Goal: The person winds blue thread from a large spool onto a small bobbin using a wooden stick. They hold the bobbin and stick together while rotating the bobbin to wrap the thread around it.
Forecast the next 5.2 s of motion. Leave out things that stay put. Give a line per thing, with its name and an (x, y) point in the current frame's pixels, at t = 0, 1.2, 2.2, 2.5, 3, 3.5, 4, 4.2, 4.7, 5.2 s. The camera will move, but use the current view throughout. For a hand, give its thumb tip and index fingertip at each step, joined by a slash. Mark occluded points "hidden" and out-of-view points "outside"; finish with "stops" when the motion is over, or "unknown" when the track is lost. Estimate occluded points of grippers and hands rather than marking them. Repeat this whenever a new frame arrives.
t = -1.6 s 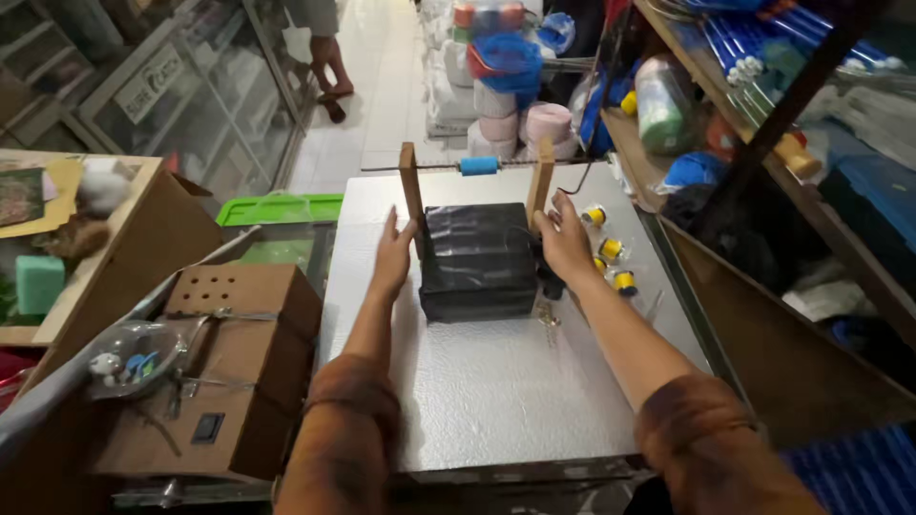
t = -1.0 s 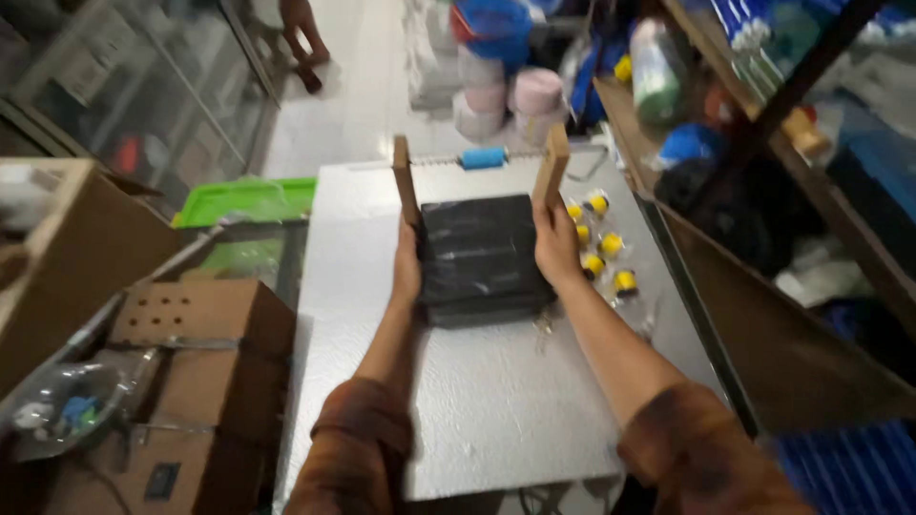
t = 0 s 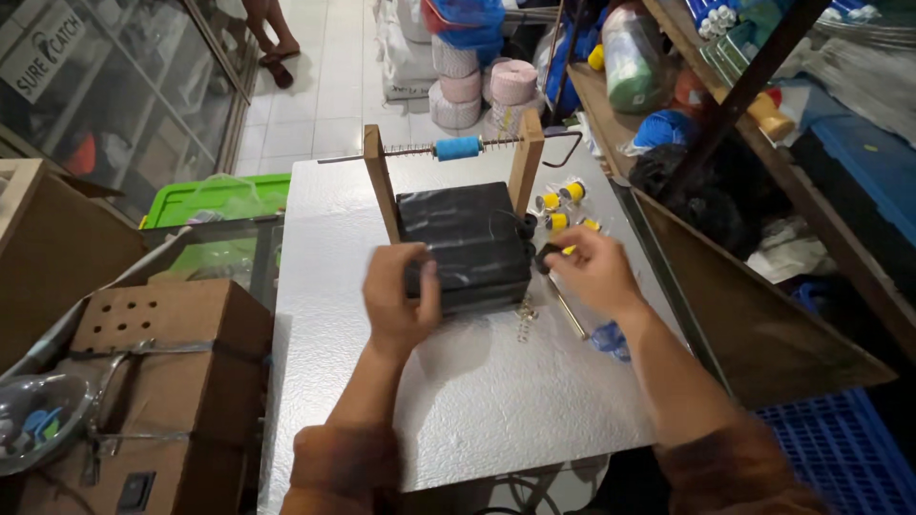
small black bobbin: (547, 257) (471, 271) (507, 306) (516, 309) (470, 283) (406, 279) (425, 263) (424, 265) (431, 273) (450, 279)
thin brass-colored rod: (567, 309) (542, 272) (547, 304) (542, 307) (500, 310) (457, 312) (479, 258) (478, 260) (487, 266) (507, 269)
left hand: (431, 263)/(430, 250) (478, 288)/(444, 232) (516, 321)/(499, 274) (519, 323)/(517, 290) (479, 290)/(478, 266) (391, 257)/(421, 270) (406, 259)/(432, 240) (401, 261)/(430, 242) (409, 266)/(438, 251) (432, 277)/(457, 258)
right hand: (548, 260)/(555, 240) (576, 279)/(560, 275) (561, 262)/(580, 299) (568, 259)/(544, 276) (550, 256)/(549, 275) (551, 293)/(553, 283) (517, 312)/(523, 309) (522, 312)/(525, 316) (562, 266)/(561, 258) (571, 262)/(560, 246)

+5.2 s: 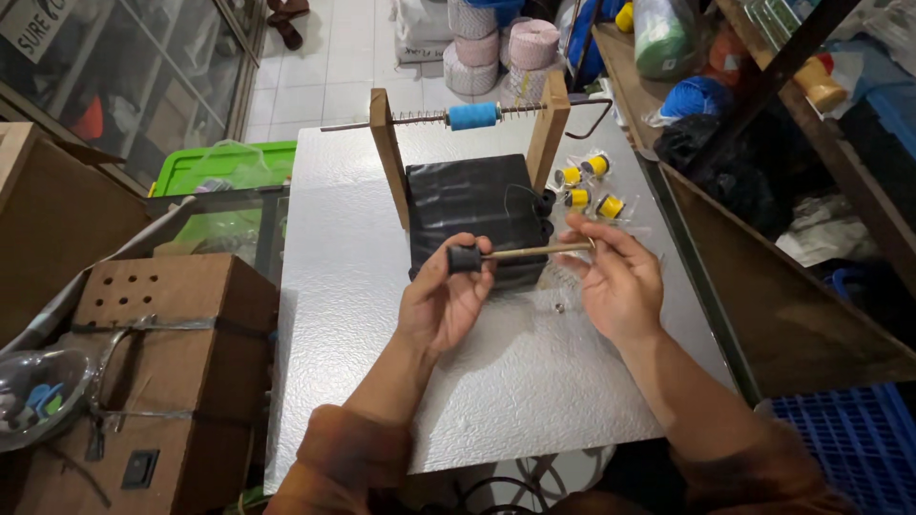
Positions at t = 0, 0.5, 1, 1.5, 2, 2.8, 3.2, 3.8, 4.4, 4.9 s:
small black bobbin: (464, 259) (495, 283) (513, 314) (533, 322) (496, 308) hidden hidden hidden (515, 330) (508, 332)
thin brass-colored rod: (527, 252) (555, 267) (538, 296) (544, 297) (485, 261) (505, 269) (504, 269) (510, 275) (529, 292) (516, 293)
small metal coil spring: hidden hidden hidden hidden hidden hidden hidden (553, 279) (538, 270) (511, 313)
left hand: (445, 257)/(472, 237) (482, 293)/(497, 231) (545, 323)/(545, 283) (542, 320)/(546, 305) (491, 268)/(507, 251) (510, 280)/(518, 276) (509, 279)/(517, 276) (513, 284)/(523, 280) (534, 304)/(542, 300) (515, 290)/(508, 238)
right hand: (596, 244)/(585, 226) (574, 265)/(597, 227) (523, 304)/(531, 279) (531, 300)/(536, 286) (557, 314)/(556, 297) (548, 284)/(551, 281) (543, 291)/(550, 288) (560, 278)/(556, 270) (557, 265)/(547, 258) (517, 317)/(521, 304)

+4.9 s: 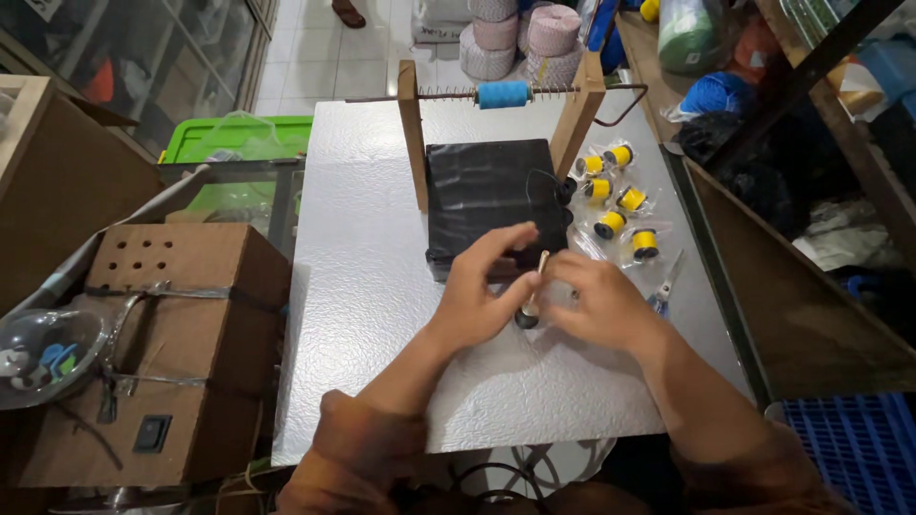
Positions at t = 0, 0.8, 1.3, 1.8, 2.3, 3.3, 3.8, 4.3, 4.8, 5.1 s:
small metal nut: (575, 295) (575, 295) (575, 295) (575, 295) (568, 289) (554, 276) (557, 269) (547, 266) (548, 271) (550, 273)
left hand: (537, 276)/(533, 223) (558, 289)/(561, 279) (558, 287)/(561, 269) (552, 283)/(558, 247) (558, 290)/(561, 284) (548, 311)/(553, 298) stops
right hand: (534, 304)/(540, 290) (568, 260)/(570, 255) (557, 279)/(569, 246) (597, 259)/(582, 248) (582, 278)/(577, 274) (547, 286)/(544, 267) (562, 287)/(550, 258) (616, 277)/(612, 284) (625, 257)/(592, 230) (614, 255)/(593, 231)

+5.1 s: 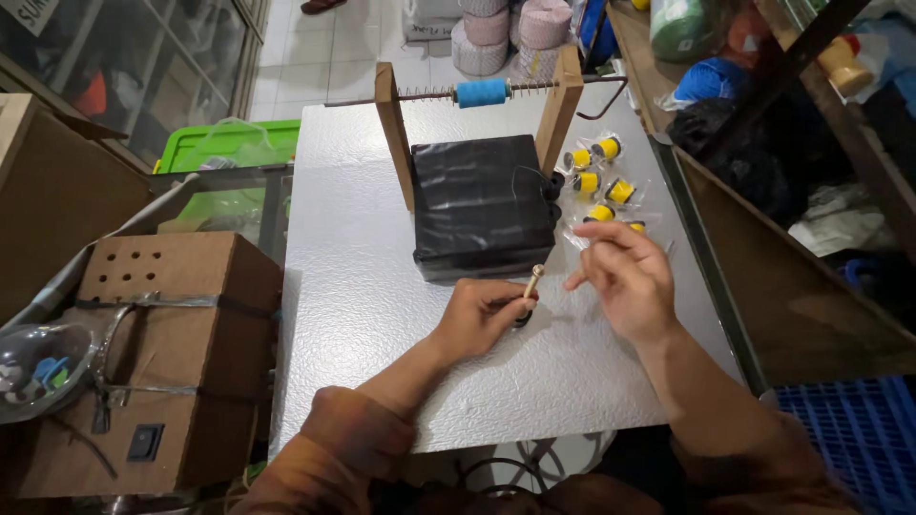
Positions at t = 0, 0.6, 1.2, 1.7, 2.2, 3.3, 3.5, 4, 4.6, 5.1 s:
small metal nut: (538, 270) (540, 271) (539, 274) (536, 273) (533, 277) (532, 282) (532, 284) (530, 288) stops
right hand: (599, 250)/(578, 227) (583, 258)/(553, 225) (587, 255)/(549, 247) (584, 254)/(549, 239) (581, 254)/(547, 238) (568, 255)/(530, 250) (587, 246)/(559, 252) (582, 260)/(545, 230) (597, 240)/(557, 254) (577, 253)/(539, 239)

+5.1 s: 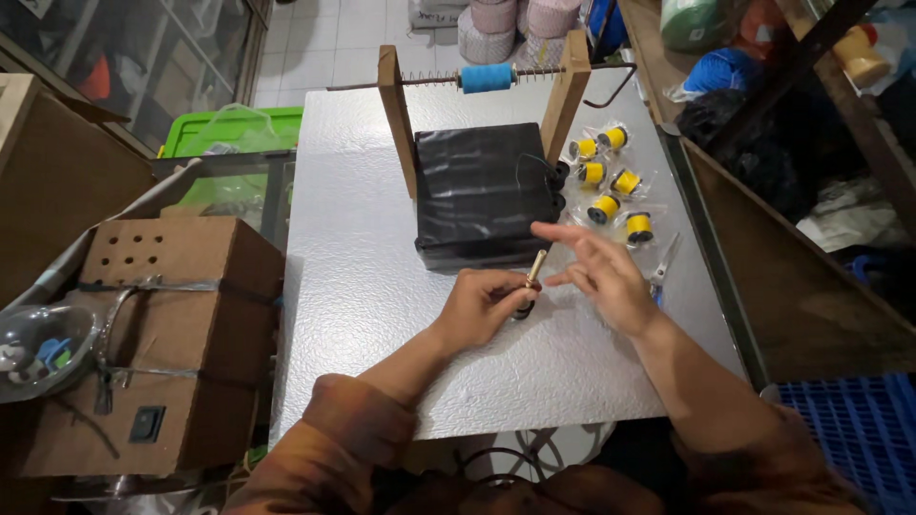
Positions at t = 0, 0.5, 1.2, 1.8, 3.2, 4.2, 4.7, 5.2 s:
small black bobbin: (522, 309) (522, 308) (522, 307) (518, 293) (499, 249) (610, 178) (489, 226) (451, 229)
thin brass-colored rod: (534, 270) (535, 270) (534, 270) (564, 267) (528, 276) (604, 237) (502, 298) (446, 305)
small metal coil spring: hidden hidden hidden (548, 277) (525, 275) (606, 220) (531, 249) (448, 281)
small metal nut: (530, 280) (529, 281) (530, 282) (565, 267) hidden hidden hidden hidden
left hand: (536, 295)/(537, 286) (536, 294)/(537, 287) (536, 293)/(538, 284) (529, 314)/(527, 269) (494, 260)/(486, 229) (537, 129)/(527, 119) (518, 259)/(514, 215) (463, 246)/(481, 236)
right hand: (581, 242)/(543, 228) (589, 235)/(548, 230) (585, 238)/(554, 230) (598, 234)/(594, 236) (525, 281)/(515, 282) (606, 222)/(594, 212) (488, 279)/(493, 267) (495, 215)/(474, 210)

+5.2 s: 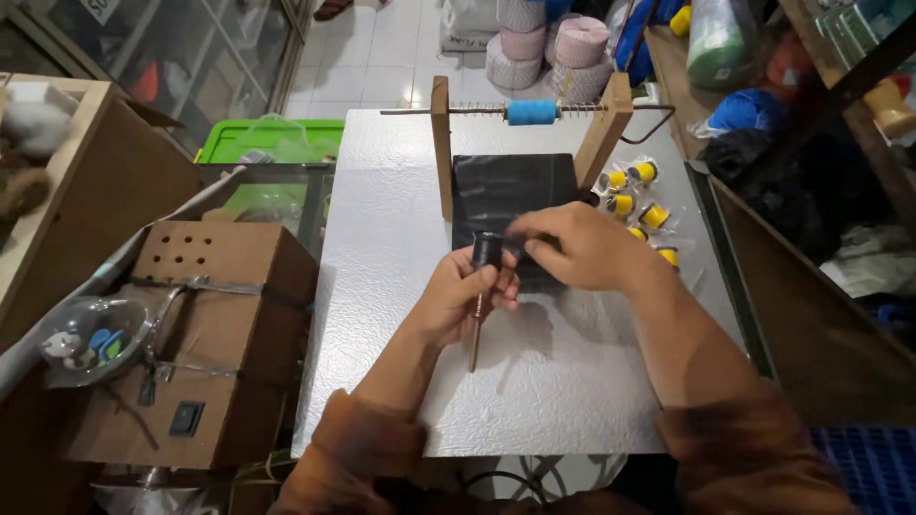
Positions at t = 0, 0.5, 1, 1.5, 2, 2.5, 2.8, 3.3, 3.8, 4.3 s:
small black bobbin: (487, 250) (463, 239) (448, 247) (485, 263) (490, 270) (517, 281) (530, 282) (535, 294) (514, 279) (533, 309)
thin brass-colored rod: (477, 323) (464, 302) (460, 301) (482, 317) (474, 328) (488, 341) (491, 337) hidden hidden hidden
small metal coil spring: (479, 300) (464, 290) hidden hidden hidden (499, 319) (505, 319) hidden hidden hidden
left hand: (498, 268)/(514, 259) (483, 259)/(491, 246) (493, 257)/(476, 261) (528, 275)/(507, 276) (526, 286)/(511, 283) (509, 307)/(525, 286) (514, 311)/(547, 279) (537, 310)/(553, 297) (513, 296)/(511, 268) (531, 328)/(532, 298)
right hand: (532, 241)/(511, 235) (574, 228)/(581, 247) (576, 240)/(579, 257) (565, 239)/(565, 242) (510, 278)/(492, 242) (553, 269)/(550, 285) (553, 267)/(550, 282) (555, 271)/(550, 285) (524, 262)/(522, 273) (549, 251)/(544, 259)

